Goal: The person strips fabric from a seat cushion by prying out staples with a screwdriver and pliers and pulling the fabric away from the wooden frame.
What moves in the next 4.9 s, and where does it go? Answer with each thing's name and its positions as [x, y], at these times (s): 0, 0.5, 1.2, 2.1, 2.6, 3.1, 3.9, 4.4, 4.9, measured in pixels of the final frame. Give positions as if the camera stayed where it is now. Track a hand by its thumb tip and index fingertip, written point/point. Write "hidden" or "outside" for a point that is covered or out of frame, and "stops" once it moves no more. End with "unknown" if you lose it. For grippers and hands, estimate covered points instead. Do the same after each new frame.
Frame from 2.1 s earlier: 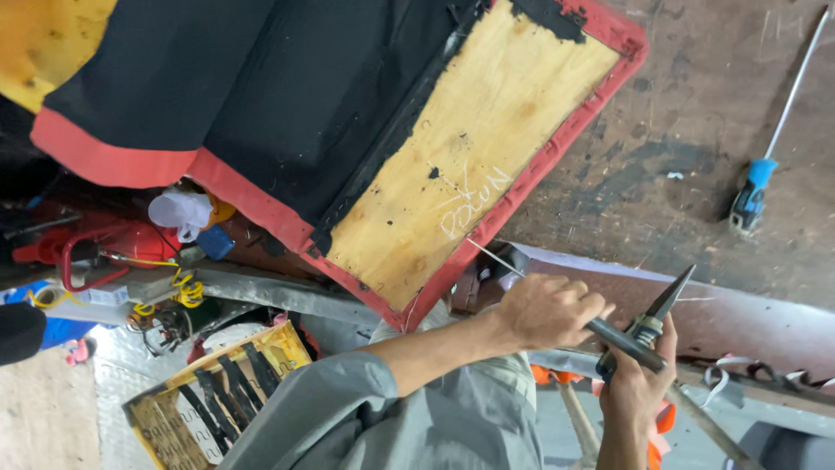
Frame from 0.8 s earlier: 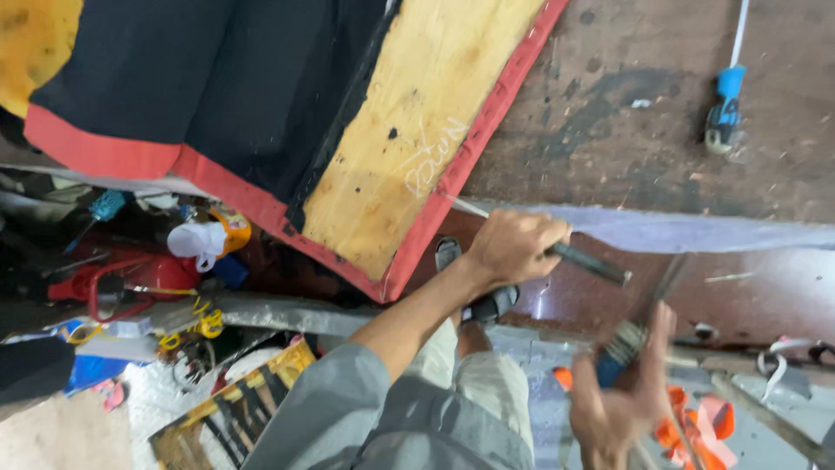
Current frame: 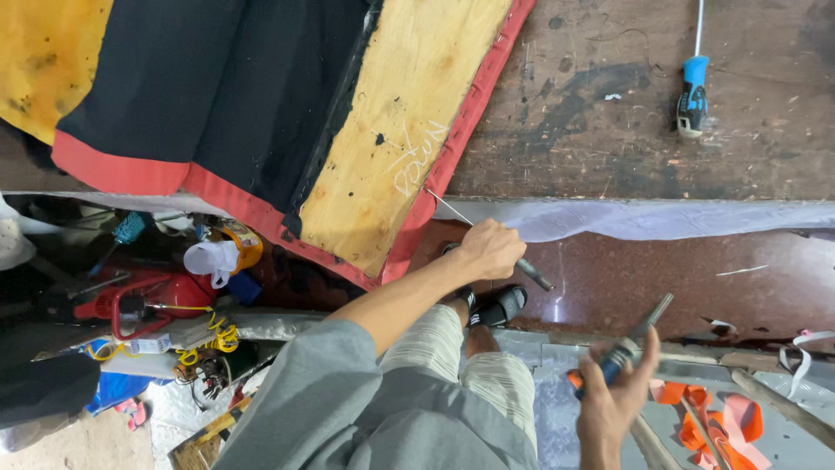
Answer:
black-handled screwdriver: [491, 240] [489, 259] [501, 270] [506, 215] [500, 236] [504, 243] [491, 251] [485, 249] [471, 249]
needle-nose pliers: [628, 347] [525, 265] [519, 293] [629, 118] stops
seat cushion with red and black fabric and wooden panel: [261, 98] [261, 98] [264, 94] [272, 104] [280, 120] [285, 116] [268, 129] [270, 127] [274, 136]
left hand: [506, 259]/[504, 257] [465, 229]/[476, 213] [397, 150]/[401, 130] [520, 215]/[513, 222] [421, 117]/[412, 89] [410, 121]/[409, 86] [405, 126]/[402, 92] stops
right hand: [588, 363]/[653, 335] [498, 282]/[538, 241] [487, 292]/[526, 266] [518, 262]/[525, 223] [511, 271]/[506, 235] [511, 273]/[513, 246] [498, 281]/[497, 248] [490, 280]/[489, 246] [469, 270]/[475, 248]

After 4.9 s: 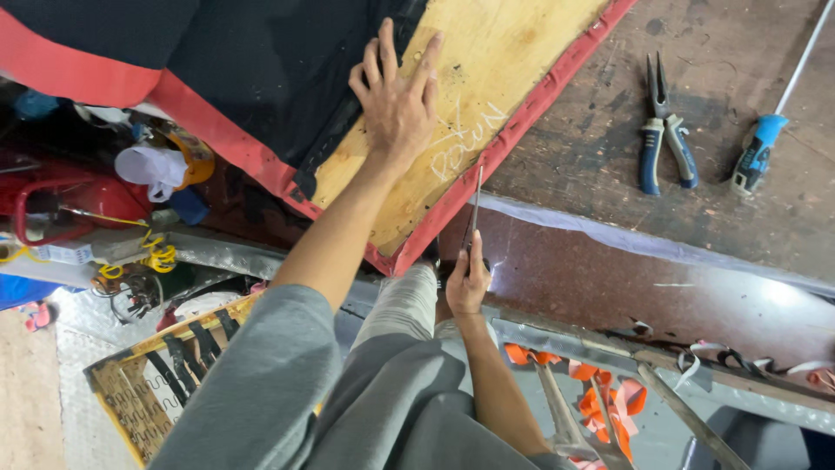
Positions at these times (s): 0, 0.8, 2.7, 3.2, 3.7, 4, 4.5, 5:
black-handled screwdriver: [472, 232] [517, 238] [488, 233] [491, 228] [476, 222] [485, 226] [501, 215] [498, 232]
seat cushion with red and black fabric and wooden panel: [267, 59] [279, 83] hidden hidden [278, 72] [284, 76] [284, 66] [282, 67]
left hand: [430, 78]/[438, 35] [480, 42]/[461, 17] unknown
right hand: [465, 254]/[478, 234] [515, 272]/[524, 238] [479, 263]/[493, 231] [481, 262]/[497, 227] [463, 248]/[480, 223] [471, 262]/[488, 231] [486, 239]/[503, 214] [498, 266]/[504, 232]

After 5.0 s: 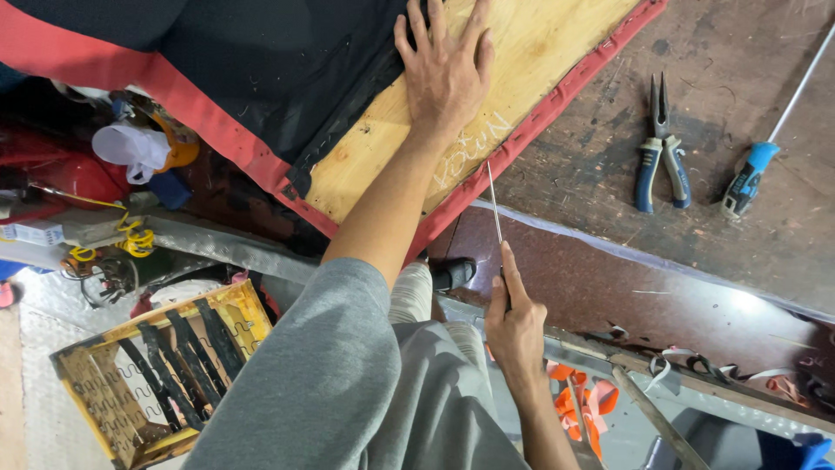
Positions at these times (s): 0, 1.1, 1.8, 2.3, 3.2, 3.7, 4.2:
black-handled screwdriver: [501, 243] [489, 242] [480, 242] [485, 250] [483, 221] [497, 245] [487, 227]
seat cushion with red and black fabric and wooden panel: [280, 46] [267, 42] [264, 32] [261, 46] stops
left hand: [486, 36]/outside [481, 51]/[484, 3] [478, 54]/[482, 5] [471, 55]/[472, 9] [476, 53]/[479, 5] [473, 57]/[477, 8] [474, 62]/[477, 13]
right hand: [498, 278]/[507, 243] [482, 282]/[494, 246] [471, 272]/[486, 246] [476, 287]/[491, 250] [471, 245]/[487, 225] [489, 276]/[500, 244] [478, 252]/[491, 230]

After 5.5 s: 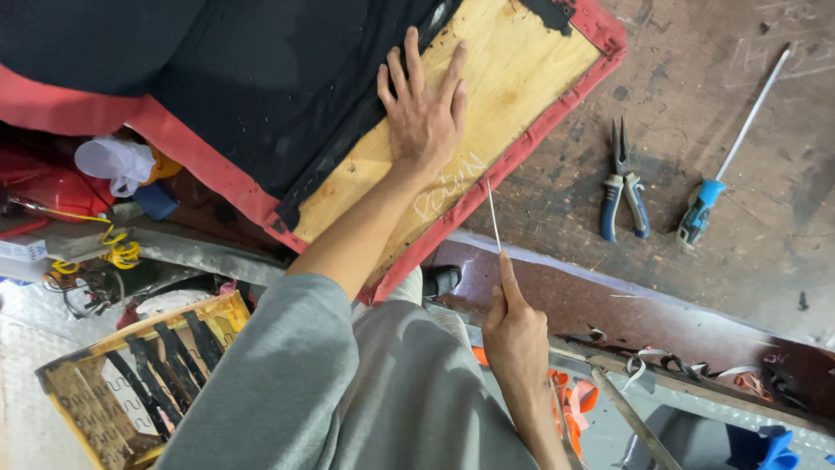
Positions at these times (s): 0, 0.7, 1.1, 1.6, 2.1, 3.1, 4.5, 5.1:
black-handled screwdriver: [501, 252] [475, 241] [488, 254] [480, 257] [487, 248] [477, 245] [489, 233] [467, 224]
seat cushion with red and black fabric and wooden panel: [261, 65] [252, 63] [251, 66] [254, 82] [261, 55] [260, 69] [248, 54] [248, 45]
left hand: [460, 87]/[464, 41] [453, 87]/[455, 45] [453, 88]/[454, 45] [451, 88]/[452, 45] [447, 93]/[453, 48] [448, 91]/[449, 49] [442, 90]/[444, 48] [438, 93]/[442, 49]
right hand: [497, 291]/[506, 255] [463, 272]/[479, 249] [480, 288]/[494, 256] [472, 292]/[487, 258] [481, 288]/[491, 253] [469, 271]/[483, 243] [478, 271]/[494, 235] [447, 260]/[471, 232]

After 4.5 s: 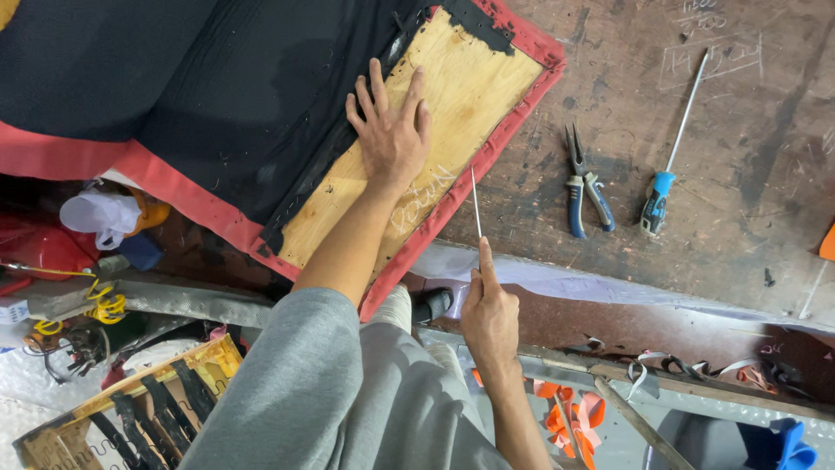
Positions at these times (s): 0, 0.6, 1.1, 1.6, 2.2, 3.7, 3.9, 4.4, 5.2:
black-handled screwdriver: [480, 238] [458, 231] [457, 237] [472, 245] [485, 246] [483, 225] [483, 222] [488, 248] [454, 303]
seat cushion with red and black fabric and wooden panel: [235, 91] [235, 83] [224, 91] [226, 96] [232, 89] [223, 94] [223, 93] [212, 88] [214, 90]
left hand: [422, 108]/[419, 69] [418, 110]/[417, 70] [416, 111]/[414, 71] [414, 110]/[412, 70] [417, 115]/[417, 75] [418, 106]/[412, 66] [418, 106]/[412, 67] [413, 90]/[403, 51] [375, 150]/[370, 140]
right hand: [474, 276]/[486, 239] [443, 268]/[463, 238] [444, 266]/[463, 241] [464, 277]/[477, 244] [474, 293]/[485, 249] [480, 258]/[488, 221] [482, 259]/[489, 220] [491, 284]/[498, 245] [453, 333]/[464, 299]

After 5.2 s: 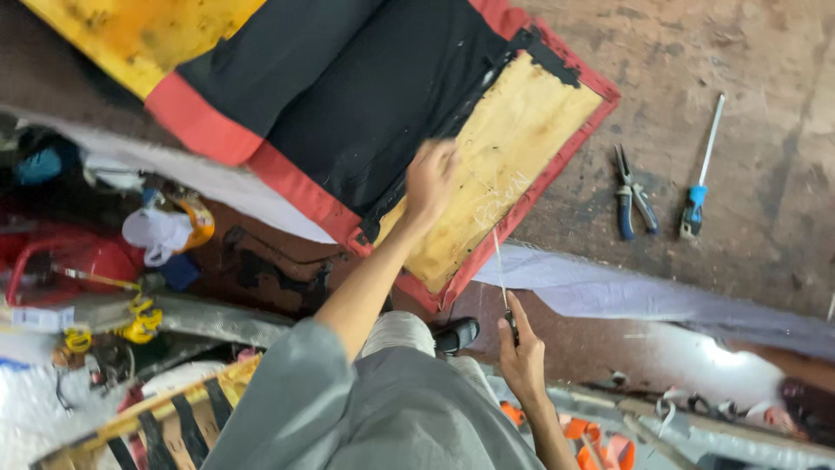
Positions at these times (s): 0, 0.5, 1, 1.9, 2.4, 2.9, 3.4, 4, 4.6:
black-handled screwdriver: [505, 298] [476, 277] [395, 215] [433, 240] [402, 255] [487, 258] [510, 233] [511, 221] [506, 213]
seat cushion with red and black fabric and wooden panel: [346, 98] [275, 33] [246, 36] [283, 38] [310, 65] [291, 82] [327, 87] [326, 94] [320, 90]
left hand: [455, 161]/[451, 154] [353, 233]/[351, 229] [261, 164]/[259, 162] [253, 156]/[242, 163] [238, 141]/[225, 144] [395, 157]/[394, 141] [424, 125]/[416, 102] stops
right hand: [503, 324]/[513, 295] [456, 295]/[471, 282] [358, 234]/[378, 225] [411, 260]/[424, 255] [387, 280]/[395, 274] [485, 290]/[494, 260] [517, 264]/[514, 233] [521, 249]/[515, 218] [517, 244]/[511, 210]

